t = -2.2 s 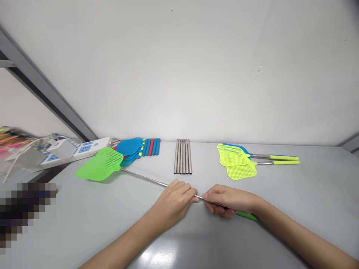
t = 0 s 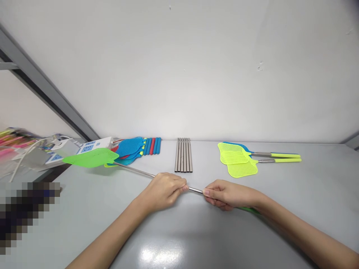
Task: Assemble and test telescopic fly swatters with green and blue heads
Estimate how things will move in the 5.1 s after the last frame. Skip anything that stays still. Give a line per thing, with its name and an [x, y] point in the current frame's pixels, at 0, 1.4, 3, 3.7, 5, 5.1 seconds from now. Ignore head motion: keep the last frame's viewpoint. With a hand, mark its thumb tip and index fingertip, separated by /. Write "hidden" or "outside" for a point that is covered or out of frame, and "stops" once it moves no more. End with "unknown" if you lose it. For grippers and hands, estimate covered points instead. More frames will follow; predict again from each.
left hand: [186, 186]/[178, 194] [192, 192]/[192, 191] [193, 188]/[192, 190] [191, 186]/[189, 189] [192, 188]/[186, 193] [191, 189]/[186, 193]
right hand: [204, 196]/[217, 204] [202, 191]/[214, 205] [268, 263]/[225, 240] [204, 188]/[201, 193] [202, 190]/[208, 202] [202, 191]/[209, 202]

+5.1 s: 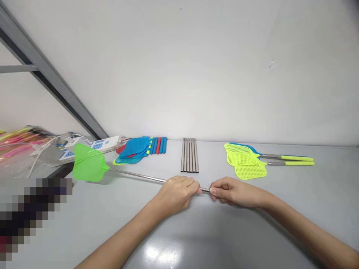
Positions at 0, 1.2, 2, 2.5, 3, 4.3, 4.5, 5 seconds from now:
green telescopic fly swatter: [160, 180] [160, 175] [160, 174] [159, 176] [161, 181] [159, 189] stops
left hand: [198, 189]/[193, 193] [189, 184]/[187, 188] [185, 181]/[183, 187] [191, 183]/[186, 188] [208, 197]/[214, 197] [210, 197]/[204, 200] [212, 200]/[202, 201] [213, 199]/[203, 202]

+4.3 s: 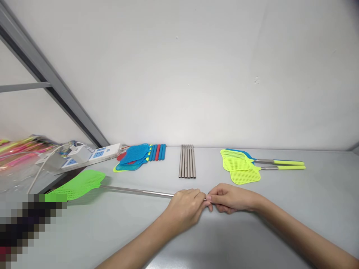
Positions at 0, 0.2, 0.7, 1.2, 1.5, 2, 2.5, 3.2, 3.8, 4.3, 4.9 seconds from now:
green telescopic fly swatter: [158, 194] [157, 192] [156, 193] [156, 188] [156, 186] [156, 186] [156, 186] [155, 185] [157, 187] stops
left hand: [207, 202]/[201, 205] [209, 204]/[199, 206] [210, 204]/[200, 207] [209, 204]/[194, 203] [209, 203]/[191, 201] [205, 201]/[190, 201] [202, 199]/[188, 201] [197, 198]/[184, 200] stops

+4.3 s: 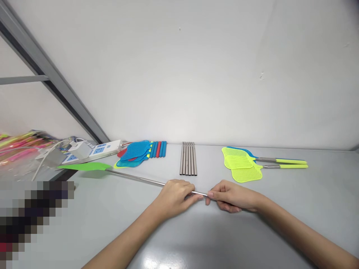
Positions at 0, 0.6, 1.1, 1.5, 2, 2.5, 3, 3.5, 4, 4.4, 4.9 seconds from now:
green telescopic fly swatter: [159, 183] [159, 184] [158, 181] [160, 176] [161, 177] [158, 177] [157, 177] [156, 182] [155, 187] stops
left hand: [201, 196]/[188, 200] [199, 197]/[186, 199] [196, 194]/[183, 193] [195, 189]/[183, 187] [194, 189]/[183, 184] [196, 190]/[181, 185] [196, 192]/[184, 190] [197, 193]/[184, 197] [197, 193]/[181, 200] stops
right hand: [209, 194]/[208, 208] [208, 193]/[208, 207] [209, 193]/[208, 207] [209, 190]/[209, 204] [210, 191]/[209, 204] [210, 191]/[211, 205] [211, 197]/[217, 209] [212, 200]/[214, 210] [213, 200]/[224, 209] [211, 201]/[227, 201] [209, 200]/[214, 211]

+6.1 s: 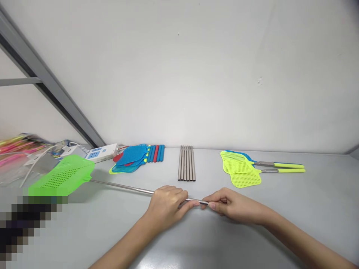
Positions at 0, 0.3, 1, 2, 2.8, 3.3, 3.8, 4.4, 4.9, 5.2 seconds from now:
green telescopic fly swatter: [150, 193] [150, 188] [149, 186] [151, 184] [151, 186] [157, 185] [154, 194] [151, 194] [151, 190] [151, 189]
left hand: [195, 202]/[181, 206] [193, 201]/[178, 203] [188, 197]/[174, 201] [181, 189]/[171, 198] [187, 192]/[175, 197] [190, 196]/[188, 199] [198, 206]/[200, 210] [203, 205]/[195, 211] [197, 201]/[191, 207] [196, 200]/[190, 206]
right hand: [207, 207]/[203, 217] [206, 205]/[201, 215] [210, 205]/[204, 215] [213, 202]/[211, 215] [218, 202]/[222, 212] [212, 200]/[216, 212] [208, 204]/[213, 219] [209, 207]/[219, 219] [210, 207]/[224, 216] [211, 207]/[225, 215]

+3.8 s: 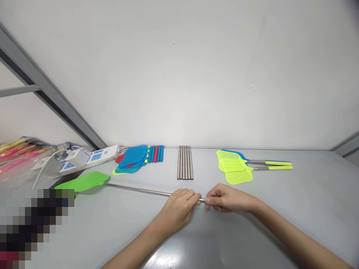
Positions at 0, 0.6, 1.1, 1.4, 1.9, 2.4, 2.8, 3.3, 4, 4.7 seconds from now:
green telescopic fly swatter: [156, 193] [154, 193] [153, 189] [154, 189] [153, 189] [152, 190] [153, 186] stops
left hand: [196, 202]/[198, 205] [200, 201]/[194, 206] [195, 198]/[190, 203] [194, 197]/[189, 202] [193, 196]/[187, 201] [192, 197]/[185, 200] [186, 193]/[175, 197] [181, 189]/[176, 193] [186, 194]/[176, 197] [185, 192]/[174, 196]
right hand: [204, 200]/[209, 213] [205, 203]/[214, 213] [206, 203]/[218, 210] [207, 203]/[219, 209] [208, 202]/[219, 209] [209, 200]/[217, 209] [212, 198]/[217, 208] [214, 198]/[216, 206] [209, 199]/[212, 209] [210, 199]/[214, 209]

